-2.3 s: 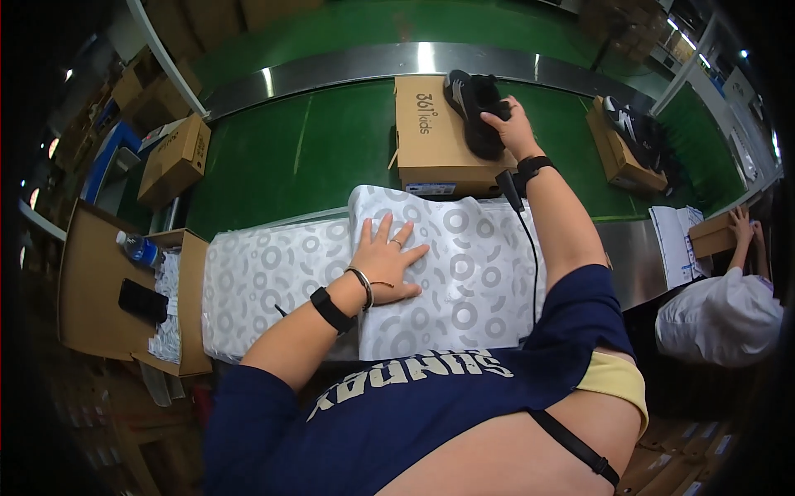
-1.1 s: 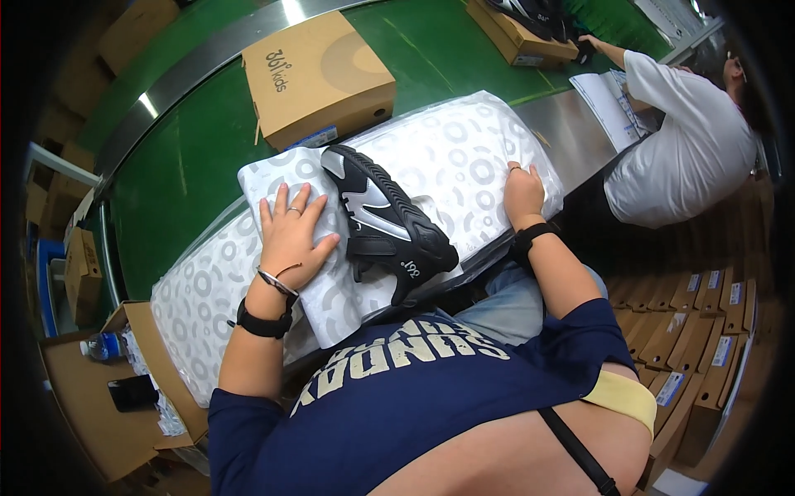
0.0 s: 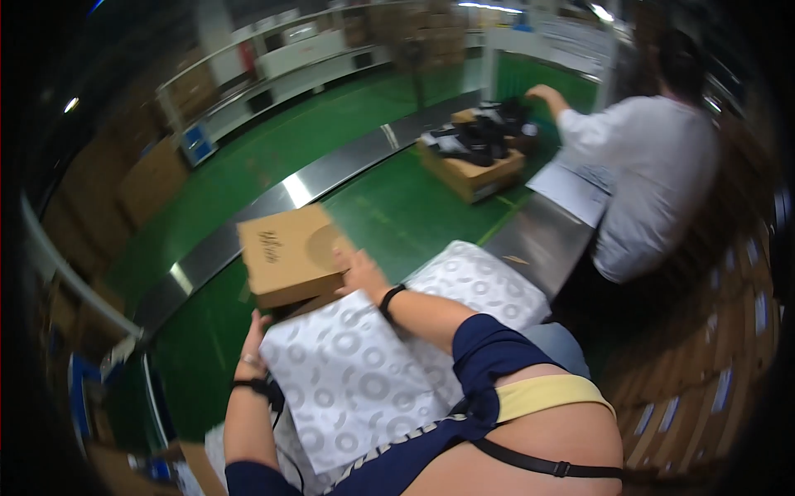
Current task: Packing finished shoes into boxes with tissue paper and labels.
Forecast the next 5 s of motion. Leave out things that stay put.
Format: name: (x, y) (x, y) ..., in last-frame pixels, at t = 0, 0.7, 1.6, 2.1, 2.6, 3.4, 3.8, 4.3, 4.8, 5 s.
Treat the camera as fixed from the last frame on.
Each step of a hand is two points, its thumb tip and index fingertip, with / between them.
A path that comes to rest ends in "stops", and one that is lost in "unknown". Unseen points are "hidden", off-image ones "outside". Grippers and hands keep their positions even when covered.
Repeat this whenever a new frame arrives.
brown 361 kids shoebox: (296, 258) (315, 263) (315, 263) (315, 263) (315, 263) (315, 263) (280, 281) (247, 287) (229, 317) (229, 317)
brown 361 kids shoebox: (472, 171) (472, 171) (472, 171) (472, 171) (472, 171) (472, 171) (429, 184) (330, 252) stops
black and silver sneaker: (457, 146) (457, 146) (457, 146) (457, 146) (457, 146) (457, 146) (457, 146) (319, 221) (285, 394) (324, 407)
white ring-patterned tissue sheet: (354, 372) (337, 390) (265, 278) (262, 292) (262, 292) hidden hidden hidden hidden hidden
left hand: (257, 309)/(280, 314) (294, 384)/(281, 354) (238, 288)/(229, 274) (131, 401)/(131, 402) (153, 479)/(151, 478) (223, 337)/(202, 322) (277, 372)/(253, 328) (310, 316)/(278, 279) (287, 378)/(298, 367) (264, 465)/(246, 471)
right hand: (333, 283)/(336, 247) (359, 388)/(332, 369) (300, 266)/(298, 260) (373, 313)/(365, 295) (373, 315)/(369, 305) (406, 203)/(428, 180) (426, 199)/(464, 201) (334, 223)/(326, 205) (292, 321)/(291, 289) (321, 352)/(320, 338)

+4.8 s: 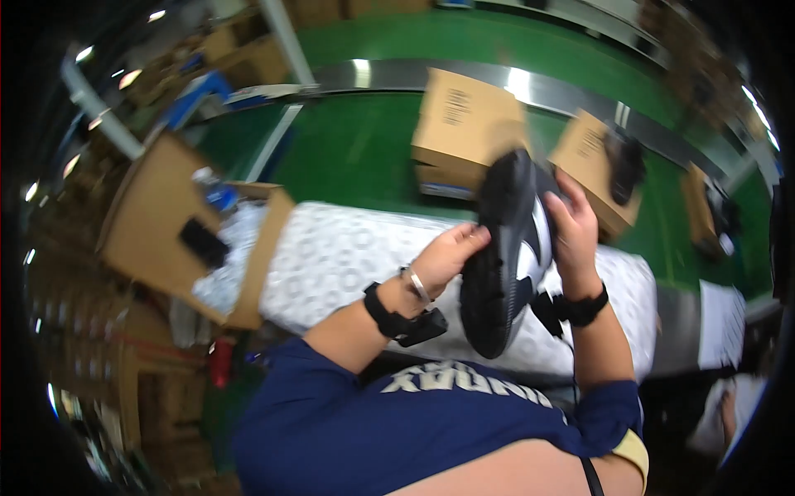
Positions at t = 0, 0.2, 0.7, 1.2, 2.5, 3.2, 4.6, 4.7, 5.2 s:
black and silver sneaker: (507, 248) (474, 280) (469, 280) hidden hidden hidden hidden hidden hidden
black and silver sneaker: (624, 164) (624, 164) (624, 164) (624, 164) (624, 164) (606, 160) (574, 289) (568, 294) (574, 299)
white ring-patterned tissue sheet: (416, 267) (416, 267) (400, 281) (507, 257) (512, 286) (525, 295) (517, 279) (516, 292) (491, 302)
left hand: (486, 231)/(495, 231) (337, 273)/(312, 263) (334, 270)/(311, 253) (529, 255)/(516, 219) (259, 222)/(244, 209) (499, 315)/(518, 276) (533, 320)/(528, 319) (514, 296)/(521, 277) (493, 305)/(508, 270)
right hand: (552, 196)/(559, 170) (501, 235)/(507, 224) (495, 232)/(510, 214) (561, 228)/(566, 209) (609, 283)/(609, 281) (611, 176)/(624, 168) (541, 349)/(545, 334) (559, 336)/(563, 326) (620, 337)/(622, 328)

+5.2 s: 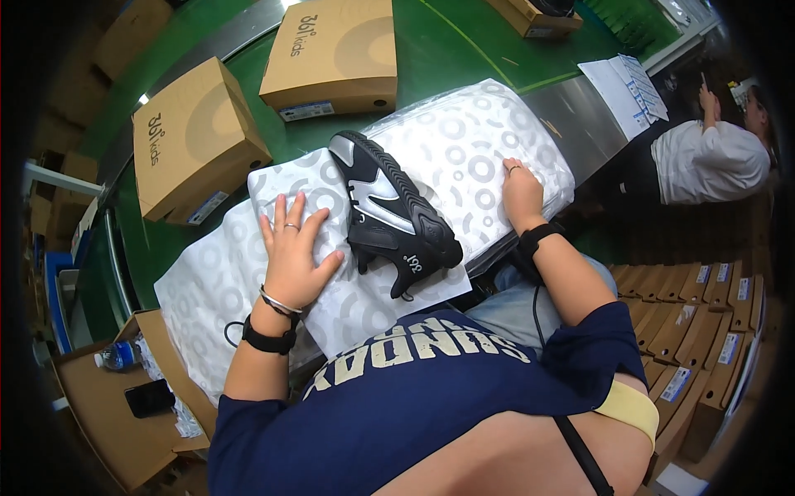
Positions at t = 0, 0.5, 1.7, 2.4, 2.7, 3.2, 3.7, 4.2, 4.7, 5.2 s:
brown 361 kids shoebox: (196, 143) (196, 143) (196, 143) (196, 143) (196, 143) (196, 143) (196, 143) (196, 143) (148, 176) (157, 173)
brown 361 kids shoebox: (332, 60) (332, 60) (332, 60) (282, 71) (307, 55) (269, 92) (242, 104) (242, 104) (274, 85) (268, 93)
white ring-patterned tissue sheet: (335, 254) (457, 189) (366, 205) (320, 236) (320, 236) (320, 236) (320, 236) (282, 183) (231, 107) (231, 107)
left hand: (337, 257)/(324, 213) (273, 182)/(292, 168) (278, 233)/(273, 253) (257, 108)/(254, 103) (258, 78)/(265, 85) (271, 137)/(256, 140) (289, 288)/(261, 249) (248, 227)/(207, 183) (188, 161)/(174, 148) (175, 233)/(146, 203)
right hand: (511, 173)/(508, 161) (429, 322)/(424, 326) (547, 83)/(539, 87) (342, 102)/(340, 66) (366, 98)/(368, 51) (421, 71)/(433, 44) (419, 180)/(423, 166) (353, 162)/(340, 126) (309, 148)/(292, 115) (358, 171)/(349, 151)

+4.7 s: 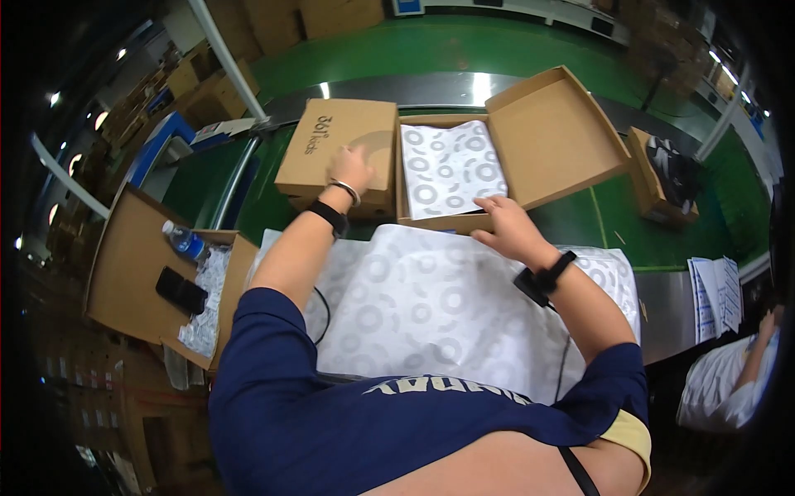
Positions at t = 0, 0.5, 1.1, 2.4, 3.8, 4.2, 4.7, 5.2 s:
brown 361 kids shoebox: (339, 155) (343, 158) (335, 158) (301, 164) stops
brown 361 kids shoebox: (478, 167) (463, 166) (463, 166) (463, 166) (445, 161) (491, 157) (498, 175) (496, 173)
white ring-patterned tissue sheet: (429, 304) (429, 304) (429, 304) (429, 304) (429, 304) (429, 304) (429, 304) (406, 279)
left hand: (371, 169)/(365, 150) (315, 209)/(307, 167) (315, 160)/(300, 153) (224, 293)/(219, 297) (414, 176)/(398, 156) (483, 195)/(471, 169) (445, 177)/(429, 179) (467, 324)/(477, 288)
right hand: (478, 233)/(478, 200) (495, 270)/(495, 251) (497, 273)/(497, 253) (511, 263)/(512, 251) (491, 222)/(487, 185) (530, 184)/(558, 186) (564, 192)/(566, 185) (556, 189)/(560, 191)

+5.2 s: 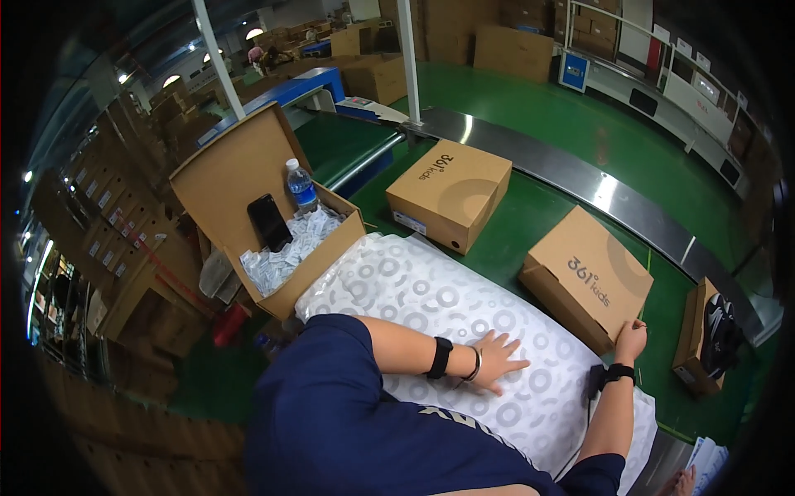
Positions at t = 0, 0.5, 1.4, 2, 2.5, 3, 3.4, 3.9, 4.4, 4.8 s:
brown 361 kids shoebox: (586, 279) (497, 211) stops
brown 361 kids shoebox: (696, 340) (696, 340) (688, 326) (690, 328) (690, 337) (657, 324) stops
black and silver sneaker: (717, 334) (717, 334) (717, 334) (717, 334) (717, 334) (693, 313) (658, 344) (514, 388) (529, 387) (499, 368)
white ring-patterned tissue sheet: (472, 329) (473, 330) (485, 347) (485, 347) (485, 347) (485, 347) (485, 347) (454, 328) (446, 357) (446, 357)
left hand: (499, 391)/(523, 367) (480, 405)/(505, 365) (477, 385)/(492, 353) stops
right hand: (626, 316)/(628, 319) (581, 391)/(598, 364) (702, 352)/(701, 363) (694, 337)/(693, 358) (688, 351)/(685, 350) (681, 314)/(695, 307) (682, 312)/(687, 296) (566, 337)/(561, 340) (557, 348)/(572, 337) (530, 330)/(543, 321)

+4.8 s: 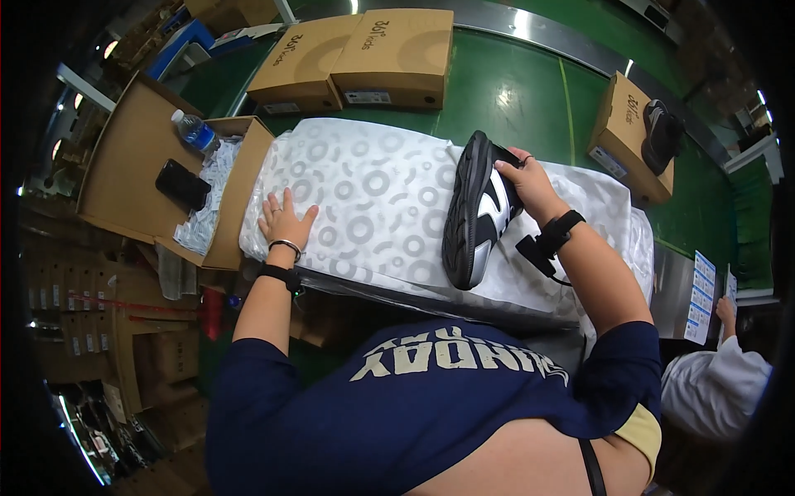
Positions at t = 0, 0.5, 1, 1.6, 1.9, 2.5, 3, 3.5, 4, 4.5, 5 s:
brown 361 kids shoebox: (629, 139) (629, 139) (629, 139) (629, 139) (629, 139) (629, 139) (629, 139) (629, 139) (629, 139) (631, 128) (607, 119)
black and silver sneaker: (482, 208) (458, 209) (462, 208) hidden hidden hidden hidden hidden hidden hidden hidden
black and silver sneaker: (661, 135) (661, 135) (661, 135) (661, 135) (661, 135) (647, 126) (534, 224) (544, 232) hidden hidden hidden
white ring-patterned tissue sheet: (416, 205) (416, 205) (395, 212) (510, 228) (520, 240) (547, 216) (502, 216) (491, 226) (534, 236) (543, 214) (535, 215)
left hand: (318, 211)/(287, 188) (303, 222)/(271, 201) (296, 205)/(276, 184) (491, 229)/(509, 190) (477, 233)/(500, 194) (486, 235)/(504, 199) (482, 218)/(496, 186) (507, 216)/(524, 173) (444, 120)/(453, 99) (459, 214)/(466, 159) (463, 217)/(469, 170)
right hand: (497, 160)/(506, 149) (468, 159)/(478, 146) (503, 152)/(522, 124) (585, 248)/(595, 209) (617, 231)/(622, 203) (674, 132)/(670, 126) (520, 278)/(515, 263) (689, 242)/(729, 225) (576, 181)/(584, 122) (583, 133)/(587, 117) (650, 156)/(649, 162)

